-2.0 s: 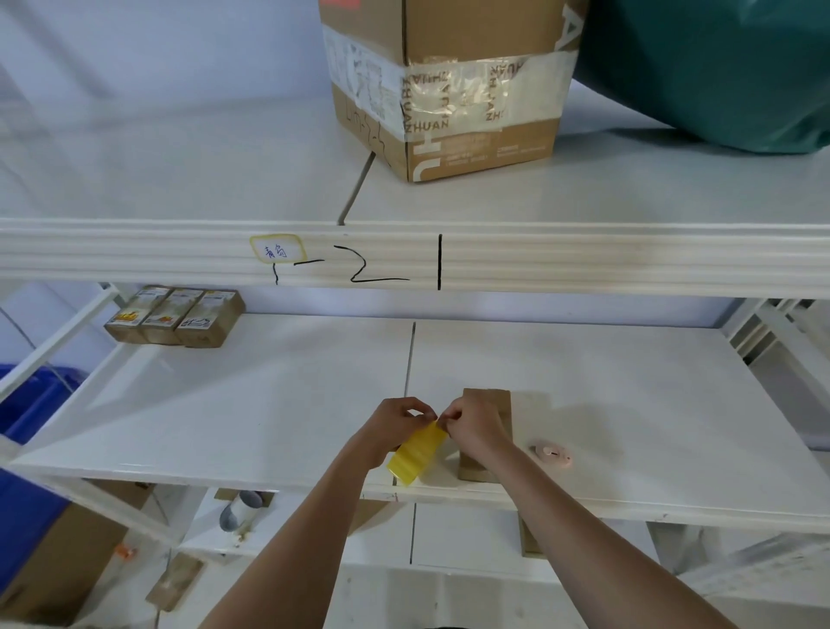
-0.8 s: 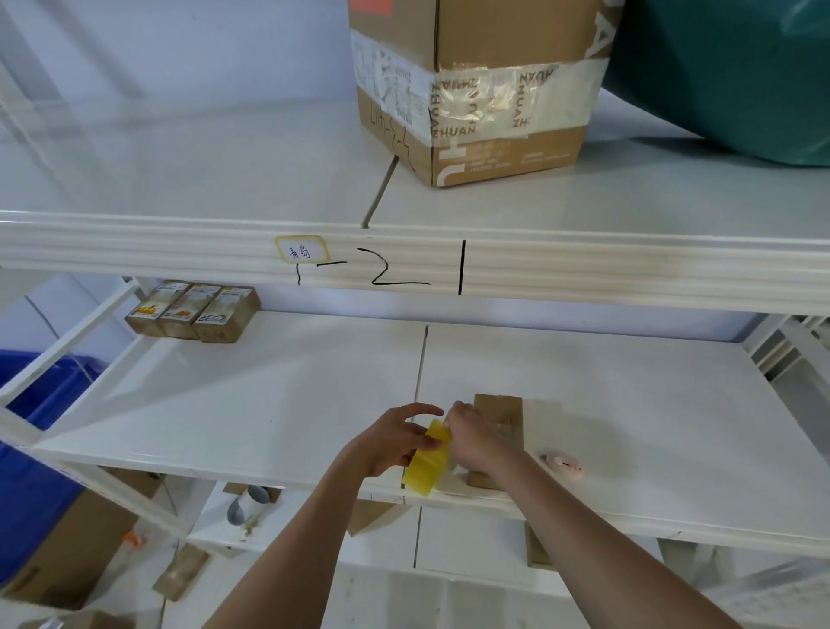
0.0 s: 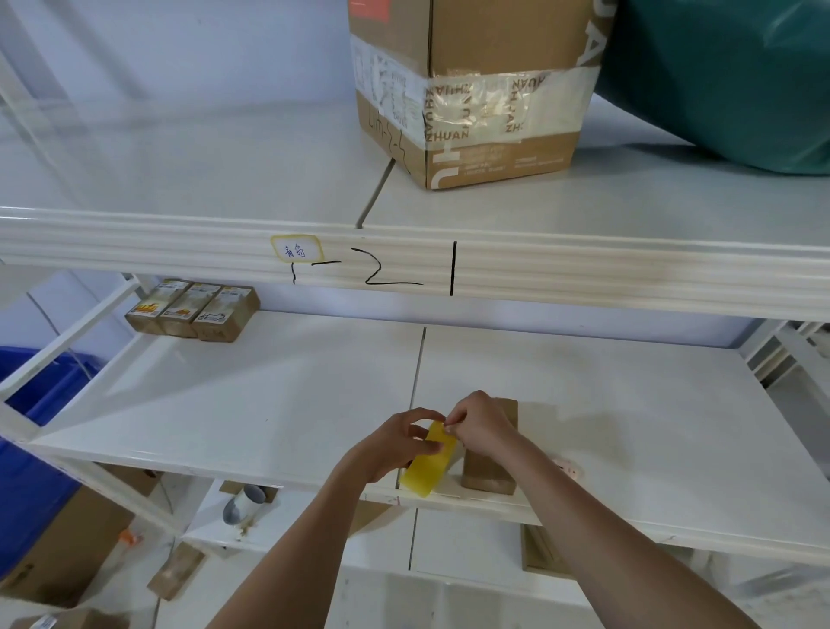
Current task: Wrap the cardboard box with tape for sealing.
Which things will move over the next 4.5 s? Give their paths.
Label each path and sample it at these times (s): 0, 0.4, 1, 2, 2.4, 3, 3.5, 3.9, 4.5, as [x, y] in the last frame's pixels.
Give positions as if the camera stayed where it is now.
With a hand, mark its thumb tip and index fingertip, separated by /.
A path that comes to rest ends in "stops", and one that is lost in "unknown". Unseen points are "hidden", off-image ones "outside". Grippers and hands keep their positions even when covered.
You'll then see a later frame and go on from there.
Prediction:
yellow tape roll: [429, 460] [434, 472] [429, 511] [400, 562] [398, 550] [399, 543] [412, 554] stops
left hand: [447, 450]/[449, 420] [441, 476]/[444, 432] [432, 500]/[428, 458] [418, 519]/[411, 528] [417, 516]/[411, 521] [408, 499]/[402, 523] [430, 447]/[427, 462] [477, 433]/[468, 437] [468, 428]/[461, 441]
right hand: [447, 427]/[445, 427] [452, 428]/[449, 437] [441, 455]/[436, 459] [429, 477]/[423, 485] [427, 475]/[418, 481] [432, 463]/[421, 454] [470, 417]/[469, 409] [504, 455]/[533, 436] [493, 443]/[521, 448]

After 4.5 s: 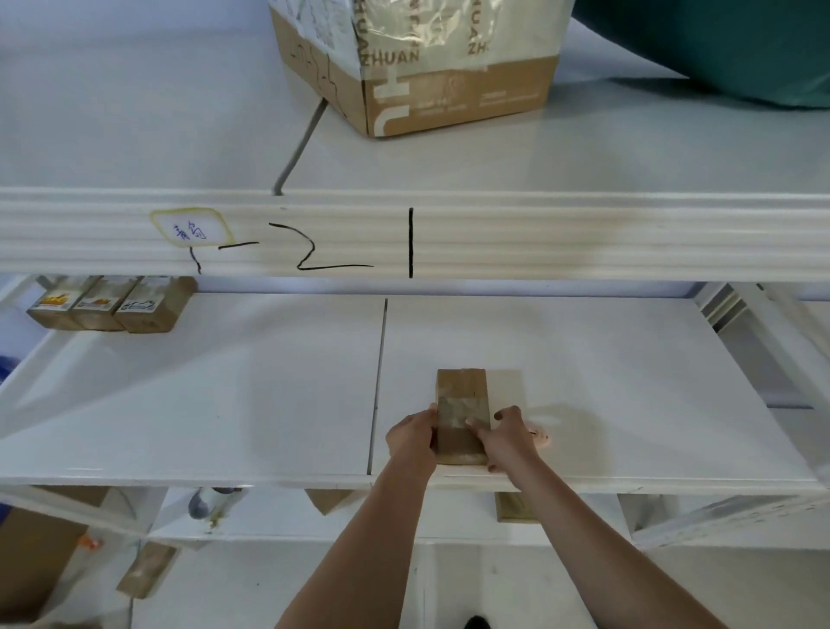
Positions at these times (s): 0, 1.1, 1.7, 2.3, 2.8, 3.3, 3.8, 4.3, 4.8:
small cardboard box with label: [462, 415] [452, 397] [502, 360] [578, 359] [633, 360] [652, 364] [674, 376] [670, 392] [687, 394]
left hand: [439, 405]/[433, 419] [451, 364]/[435, 388] [505, 321]/[489, 356] [592, 308]/[584, 351] [684, 326]/[635, 361] [778, 361]/[710, 377] [767, 386]/[729, 360] [735, 390]/[697, 373] [757, 358]/[708, 384]
right hand: [466, 418]/[494, 419] [474, 414]/[482, 391] [524, 337]/[511, 367] [646, 333]/[601, 365] [695, 386]/[658, 390] [728, 384]/[728, 361] [760, 390]/[722, 373] [754, 397]/[719, 382] [807, 366]/[740, 392]

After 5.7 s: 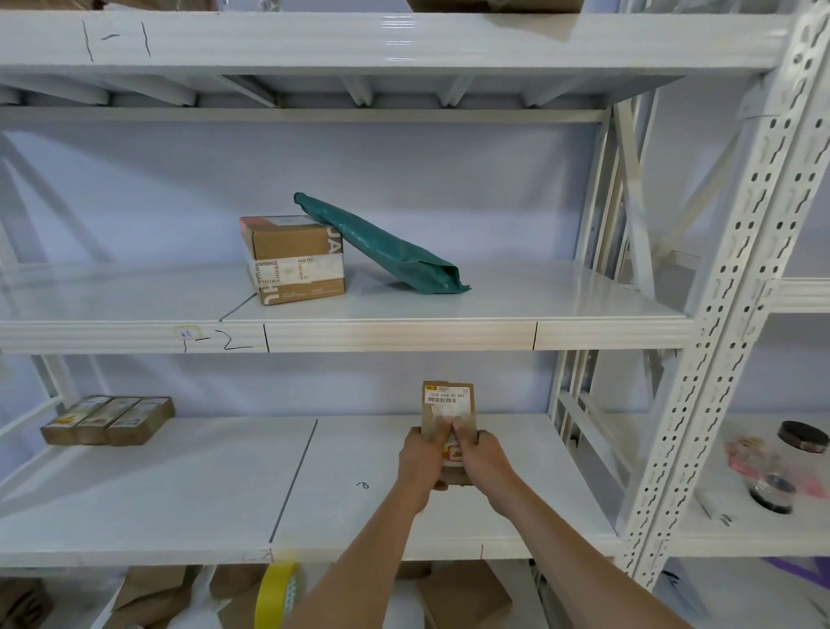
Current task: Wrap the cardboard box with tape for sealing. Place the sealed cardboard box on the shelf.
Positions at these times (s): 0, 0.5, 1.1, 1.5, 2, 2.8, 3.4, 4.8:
small cardboard box with label: [449, 431] [459, 436] [489, 438] [418, 446] [219, 474] [54, 467] [28, 444] [107, 459]
left hand: [446, 414]/[441, 433] [445, 415]/[441, 428] [468, 412]/[464, 414] [398, 429]/[407, 415] [187, 461]/[194, 445] [16, 457]/[39, 442] [2, 436]/[15, 420] [80, 482]/[107, 464]
right hand: [457, 415]/[448, 440] [471, 425]/[464, 428] [503, 416]/[501, 412] [431, 426]/[420, 413] [228, 451]/[231, 436] [73, 445]/[81, 433] [53, 418]/[56, 413] [91, 489]/[113, 469]

